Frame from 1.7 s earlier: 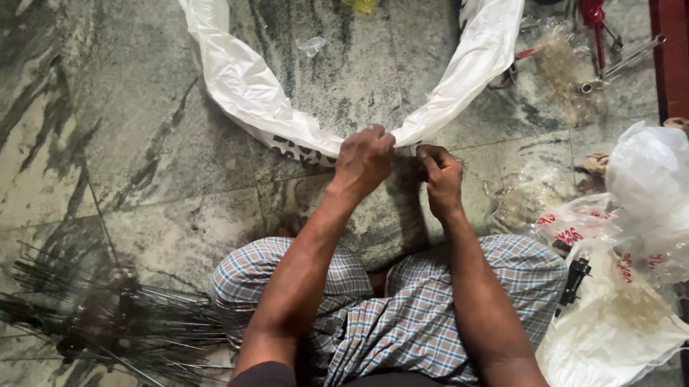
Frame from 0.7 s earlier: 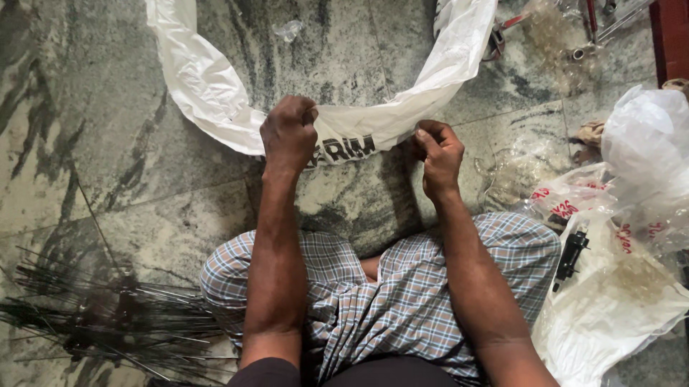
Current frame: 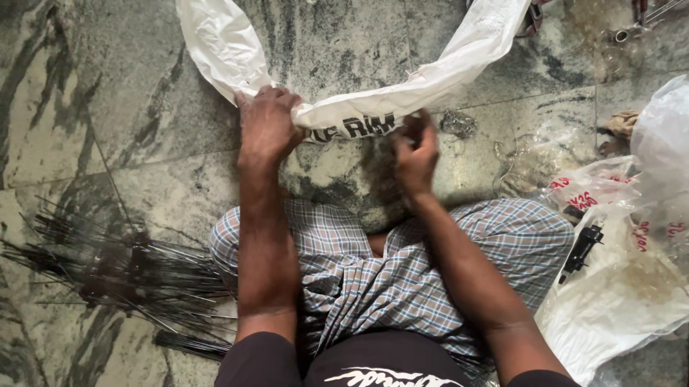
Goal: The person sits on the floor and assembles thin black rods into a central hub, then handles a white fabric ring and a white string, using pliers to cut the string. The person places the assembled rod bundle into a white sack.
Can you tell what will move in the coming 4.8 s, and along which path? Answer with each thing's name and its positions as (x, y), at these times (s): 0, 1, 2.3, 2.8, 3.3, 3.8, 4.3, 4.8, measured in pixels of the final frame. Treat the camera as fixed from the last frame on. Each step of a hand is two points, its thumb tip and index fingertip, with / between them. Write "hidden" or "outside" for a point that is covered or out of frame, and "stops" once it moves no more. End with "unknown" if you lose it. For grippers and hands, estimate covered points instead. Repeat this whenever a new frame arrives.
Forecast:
white fabric-wrapped ring: (342, 115) (368, 114) (370, 124) (378, 134) (368, 135) (365, 131) (362, 131) (356, 132)
left hand: (310, 129)/(302, 98) (346, 112)/(348, 115) (364, 115)/(341, 137) (370, 154)/(362, 127) (383, 138)/(374, 120) (377, 106)/(371, 104) (350, 141)/(337, 126) (352, 139)/(346, 131)
right hand: (399, 135)/(423, 107) (462, 92)/(448, 99) (410, 133)/(419, 107) (466, 96)/(480, 81) (407, 122)/(430, 77) (401, 122)/(409, 100) (393, 118)/(399, 98) (394, 119)/(392, 110)

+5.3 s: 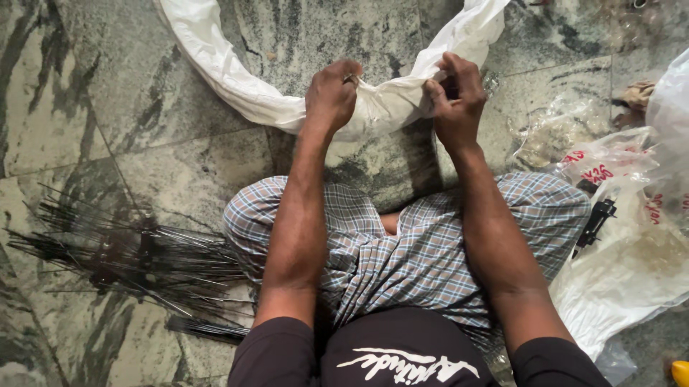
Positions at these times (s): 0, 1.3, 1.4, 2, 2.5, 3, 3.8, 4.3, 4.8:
white fabric-wrapped ring: (371, 108) (381, 113) (384, 108) (370, 111) (369, 118) (373, 117) (381, 112) (385, 116) (385, 126)
left hand: (352, 77)/(359, 70) (389, 94)/(389, 91) (383, 86)/(383, 95) (376, 79)/(376, 90) (370, 93)/(370, 92) (369, 100)/(361, 99) (370, 101)/(368, 94) (380, 129)/(371, 116) (372, 143)/(368, 110)
right hand: (432, 85)/(444, 58) (449, 43)/(451, 32) (447, 44)/(450, 30) (391, 108)/(392, 91) (400, 96)/(398, 91) (410, 97)/(410, 88) (406, 102)/(406, 95) (418, 103)/(418, 98) (424, 144)/(422, 136)

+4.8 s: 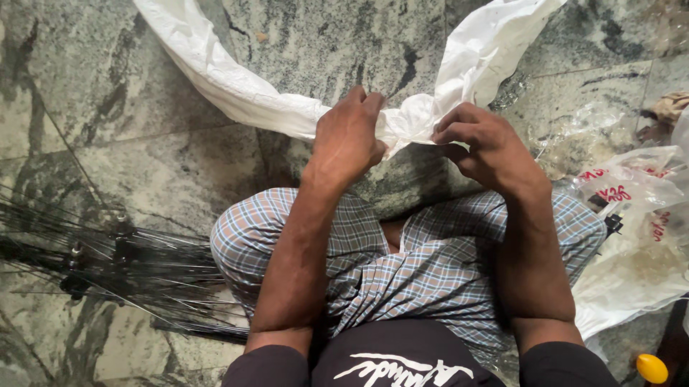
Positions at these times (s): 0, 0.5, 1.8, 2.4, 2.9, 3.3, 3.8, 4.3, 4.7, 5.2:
white fabric-wrapped ring: (396, 125) (390, 128) (398, 97) (394, 96) (391, 97) (397, 100) (401, 103) (398, 101) (398, 92) (399, 102)
left hand: (380, 143)/(377, 104) (372, 138)/(365, 114) (396, 63)/(373, 66) (399, 50)/(393, 74) (401, 53)/(396, 76) (402, 54)/(397, 78) (406, 54)/(388, 76) (402, 49)/(381, 80) (392, 38)/(375, 62) (401, 66)/(388, 76)
right hand: (440, 151)/(439, 143) (436, 159)/(427, 140) (461, 45)/(465, 22) (454, 85)/(450, 82) (417, 98)/(414, 107) (468, 86)/(457, 95) (486, 68)/(470, 75) (509, 53)/(488, 68) (634, 108)/(601, 137) (446, 119)/(455, 111)

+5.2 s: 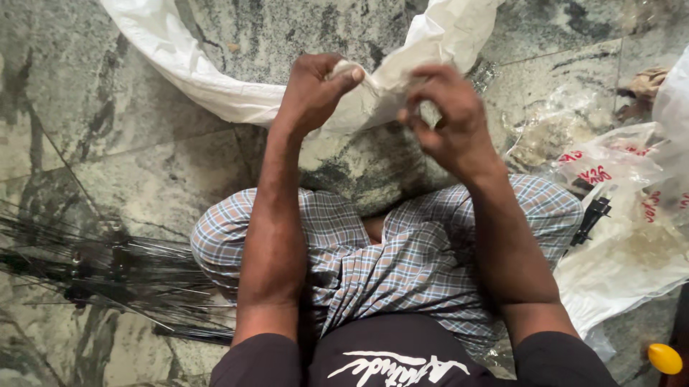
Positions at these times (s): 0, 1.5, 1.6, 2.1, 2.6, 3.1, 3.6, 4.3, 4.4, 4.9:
white fabric-wrapped ring: (361, 105) (358, 99) (356, 98) (370, 102) (358, 100) (360, 99) (385, 93) (386, 93) (377, 90) (376, 85)
left hand: (358, 71)/(348, 82) (348, 50)/(340, 87) (349, 50)/(342, 88) (372, 77)/(371, 81) (364, 143)/(371, 129) (381, 121)/(375, 121) (380, 105)/(377, 111) (371, 96)/(373, 109) (358, 79)/(361, 92) (361, 64)/(364, 59)
right hand: (399, 116)/(406, 108) (392, 72)/(398, 81) (392, 75)/(400, 84) (409, 84)/(408, 71) (417, 97)/(418, 97) (416, 111)/(413, 103) (414, 109)/(415, 100) (412, 80)/(417, 76) (412, 64)/(414, 64) (404, 42)/(406, 33)

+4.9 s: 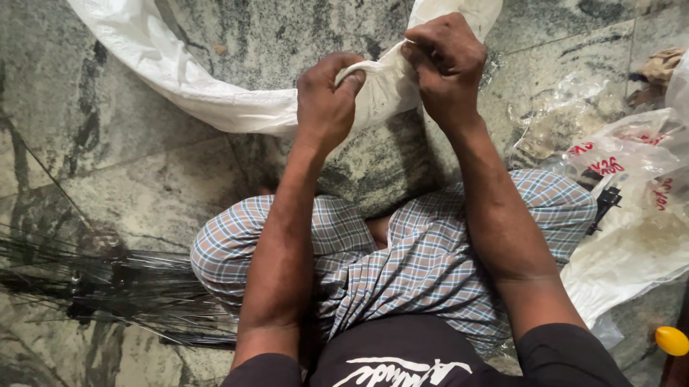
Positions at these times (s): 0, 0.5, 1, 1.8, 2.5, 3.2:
left hand: (361, 71)/(363, 64) (373, 75)/(369, 66) (356, 56)/(356, 80) (374, 69)/(368, 54) (364, 70)/(367, 59) (378, 69)/(380, 59)
right hand: (408, 47)/(410, 38) (399, 72)/(401, 58) (411, 60)/(413, 46) (384, 80)/(384, 71) (433, 43)/(435, 46) (393, 84)/(398, 77)

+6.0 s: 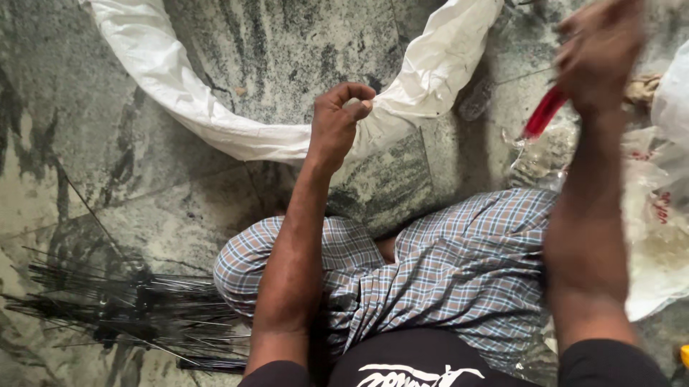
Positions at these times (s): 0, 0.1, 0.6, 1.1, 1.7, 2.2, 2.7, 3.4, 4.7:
white fabric-wrapped ring: (368, 127) (367, 129) (365, 139) (375, 139) (373, 134) (361, 141) (354, 143) (354, 145) (349, 134)
red-handled screwdriver: hidden (496, 139) (415, 199) (500, 121) (459, 180) (384, 201) (388, 189) (387, 188) (397, 168)
crumpled brownish clear plastic wrap: hidden (547, 22) (430, 72) (524, 57) (510, 80) stops
left hand: (370, 105)/(374, 96) (371, 106)/(372, 96) (377, 115)/(374, 105) (376, 118)/(375, 105) (373, 118)/(370, 99) (370, 115)/(369, 106) (370, 113)/(369, 111) (370, 117)/(369, 109) (376, 114)/(375, 106)

